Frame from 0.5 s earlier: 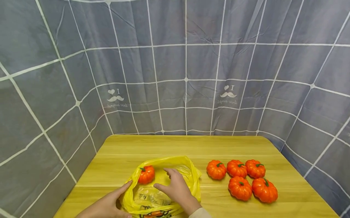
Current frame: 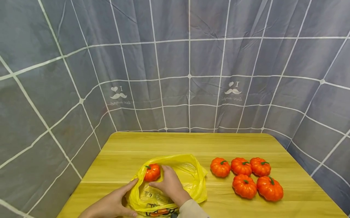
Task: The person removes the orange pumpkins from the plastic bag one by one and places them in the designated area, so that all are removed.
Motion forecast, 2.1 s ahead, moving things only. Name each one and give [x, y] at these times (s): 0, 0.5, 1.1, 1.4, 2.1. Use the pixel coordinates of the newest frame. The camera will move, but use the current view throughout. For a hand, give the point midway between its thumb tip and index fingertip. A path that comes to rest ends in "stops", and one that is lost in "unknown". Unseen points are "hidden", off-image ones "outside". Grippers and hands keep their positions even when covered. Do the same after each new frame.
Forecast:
small orange pumpkin: [153, 173] [153, 172] [155, 176] [164, 175] [209, 177]
right hand: [153, 175] [151, 174] [155, 178] [165, 177] [209, 178]

